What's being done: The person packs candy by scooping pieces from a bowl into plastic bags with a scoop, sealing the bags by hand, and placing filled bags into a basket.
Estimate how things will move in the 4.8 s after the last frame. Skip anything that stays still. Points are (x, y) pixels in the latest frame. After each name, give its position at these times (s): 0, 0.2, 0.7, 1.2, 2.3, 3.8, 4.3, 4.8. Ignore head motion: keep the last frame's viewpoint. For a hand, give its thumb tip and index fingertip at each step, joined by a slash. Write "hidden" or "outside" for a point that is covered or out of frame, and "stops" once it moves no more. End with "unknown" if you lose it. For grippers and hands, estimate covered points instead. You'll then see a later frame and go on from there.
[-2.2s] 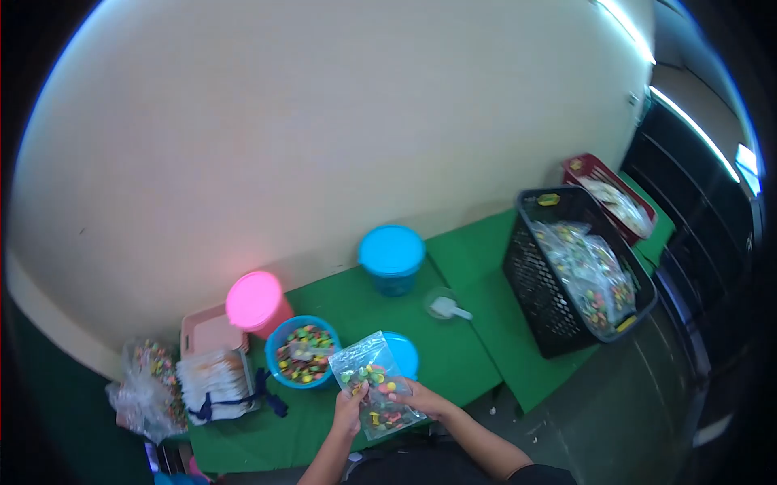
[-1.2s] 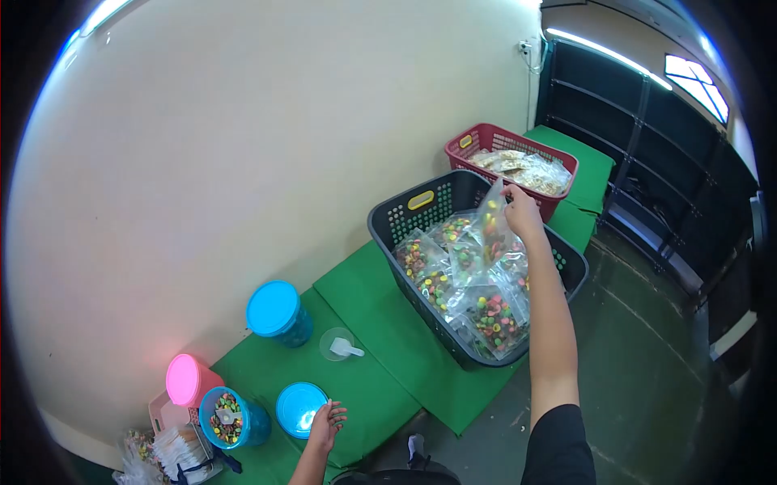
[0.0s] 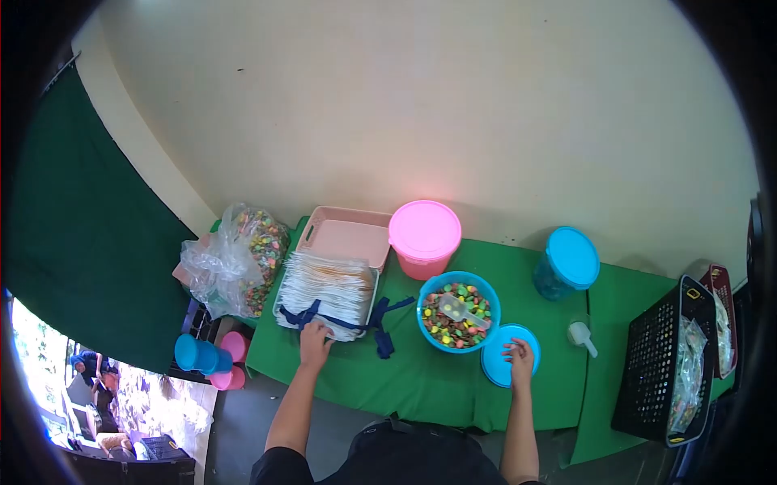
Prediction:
clear zip bag: hidden hidden hidden hidden (353, 349) (389, 368) (379, 380) (398, 374)
left hand: (331, 344)/(332, 334) (327, 337)/(326, 335) (325, 339)/(324, 337) (325, 341)/(326, 337) (344, 334)/(340, 322) (392, 394)/(386, 338) (383, 390)/(405, 345) (376, 376)/(396, 349)
right hand: (513, 346)/(512, 340) (500, 347)/(501, 340) (490, 335)/(490, 328) (491, 342)/(491, 335) (374, 343)/(372, 341) (397, 361)/(407, 370) (403, 376)/(403, 368) (428, 377)/(435, 375)

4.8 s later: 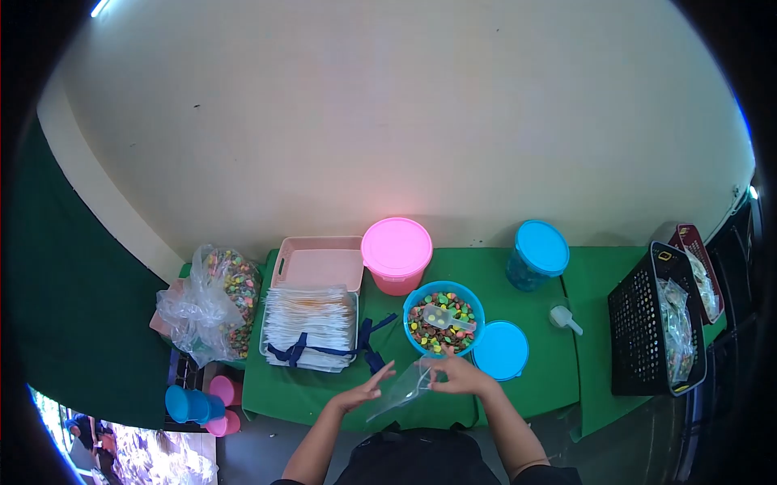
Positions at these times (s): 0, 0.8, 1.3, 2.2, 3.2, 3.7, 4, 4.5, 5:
clear zip bag: (402, 390) (414, 380) (404, 378) (402, 377) (401, 362) (411, 343) (417, 344) (402, 360) (402, 366)
clear plastic candy scoop: (442, 318) (442, 318) (448, 305) (448, 312) (437, 322) (448, 315) (438, 324) (434, 323) (429, 330)
left hand: (381, 396)/(392, 366) (424, 381)/(411, 345) (418, 380)/(398, 347) (415, 380)/(397, 341) (418, 366)/(392, 327) (437, 355)/(421, 308) (442, 350)/(420, 305) (415, 358)/(381, 323) (399, 350)/(376, 328)
right hand: (431, 387)/(437, 384) (441, 344)/(442, 335) (464, 307)/(463, 301) (453, 311)/(452, 303) (447, 321)/(452, 319) (466, 313)/(466, 306) (455, 318)/(454, 307) (445, 326)/(444, 318) (433, 331)/(436, 321)

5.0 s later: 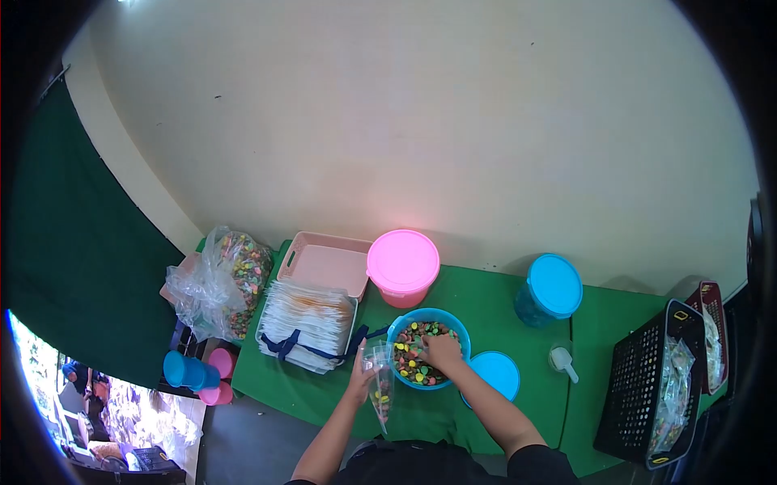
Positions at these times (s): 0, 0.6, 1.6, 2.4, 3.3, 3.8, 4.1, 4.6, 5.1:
clear zip bag: (380, 383) (380, 374) (384, 369) (377, 370) (374, 370) (349, 363) (319, 365) (296, 368) (295, 378)
left hand: (379, 368)/(364, 340) (393, 376)/(367, 336) (417, 382)/(406, 335) (414, 383)/(403, 338) (379, 366)/(330, 340) (349, 387)/(347, 375) (321, 386)/(318, 377) (290, 381)/(290, 372) (288, 387)/(287, 377)
right hand: (421, 354)/(427, 344) (431, 348)/(439, 342) (441, 352)/(444, 341) (441, 357)/(441, 348) (385, 385)/(381, 368) (357, 389)/(362, 370) (328, 385)/(335, 371) (301, 391)/(304, 377) (299, 399)/(304, 381)

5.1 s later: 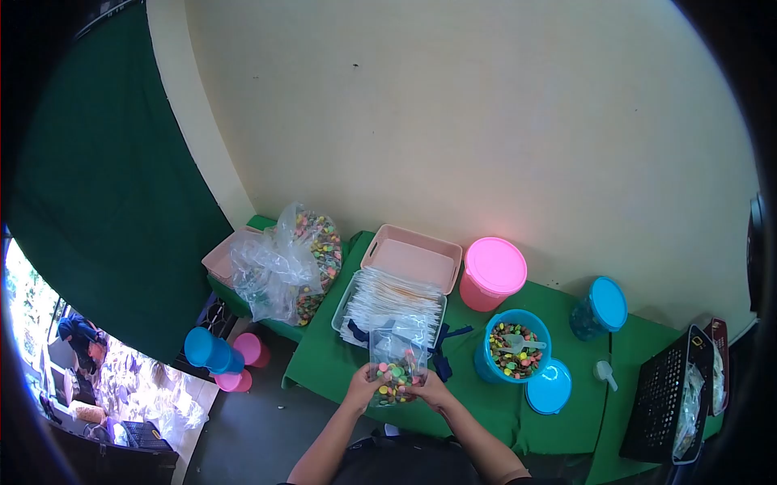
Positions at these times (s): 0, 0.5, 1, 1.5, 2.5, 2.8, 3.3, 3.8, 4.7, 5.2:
clear zip bag: (397, 367) (394, 367) (398, 372) (402, 373) (401, 387) (403, 392) (404, 392) (405, 391) (408, 388) (410, 385)
left hand: (389, 377)/(386, 366) (392, 387)/(387, 377) (393, 393)/(389, 378) (398, 387)/(399, 382) (401, 385)/(399, 375) (401, 379)/(400, 376) (400, 375)/(399, 374) (402, 376)/(402, 374) (409, 374)/(408, 374) (405, 370)/(406, 370)
right hand: (402, 389)/(403, 372) (399, 396)/(401, 378) (404, 390)/(404, 377) (408, 382)/(410, 383) (411, 387)/(413, 378) (414, 381)/(415, 377) (425, 374)/(419, 373) (423, 375)/(421, 374) (415, 376)/(416, 375) (416, 372)/(419, 372)

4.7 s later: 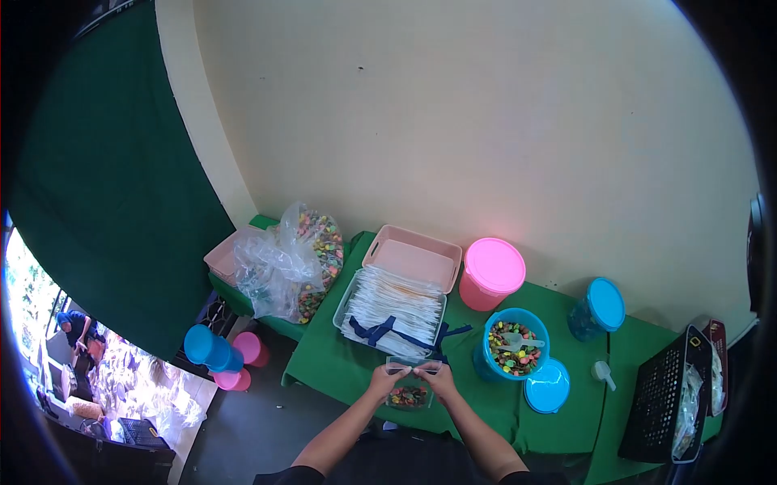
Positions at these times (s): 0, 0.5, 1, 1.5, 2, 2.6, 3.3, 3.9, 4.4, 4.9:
clear zip bag: (408, 384) (410, 381) (410, 379) (411, 379) (425, 378) (413, 378) (406, 366) (394, 375) (399, 380) (436, 395)
left hand: (410, 370)/(408, 371) (406, 366)/(406, 367) (396, 360)/(399, 363) (394, 359)/(399, 362) (423, 367)/(424, 360) (401, 357)/(403, 358) (367, 350)/(379, 348) (391, 386)/(391, 375) (397, 390)/(398, 382) (437, 393)/(437, 388)
right hand: (415, 373)/(416, 371) (416, 368)/(419, 369) (425, 365)/(426, 366) (431, 362)/(428, 361) (428, 359)/(429, 354) (434, 358)/(426, 361) (423, 382)/(421, 370) (409, 393)/(410, 378) (415, 401)/(414, 392) (453, 410)/(450, 405)

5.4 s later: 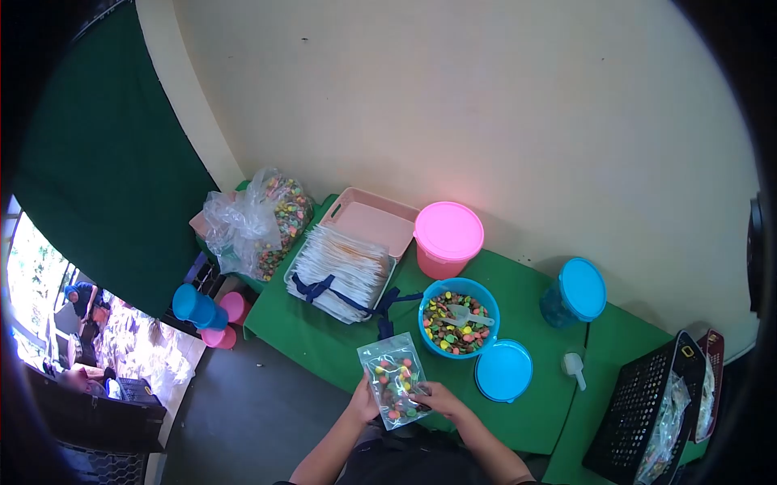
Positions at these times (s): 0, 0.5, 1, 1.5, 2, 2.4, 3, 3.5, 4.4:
clear zip bag: (395, 381) (417, 396) (549, 391) (708, 417) (676, 394) hidden hidden hidden hidden
left hand: (365, 366)/(394, 364) (416, 399)/(415, 386) (505, 386)/(504, 380) (514, 382)/(512, 383) (430, 383)/(433, 381) (361, 369)/(366, 367) (304, 330)/(310, 329) unknown
right hand: (410, 397)/(411, 392) (433, 412)/(429, 404) (556, 411)/(554, 395) (699, 423)/(706, 420) (657, 399)/(659, 395) (675, 358)/(677, 358) (335, 334)/(335, 320) (336, 317)/(337, 316) (336, 329)/(337, 326)

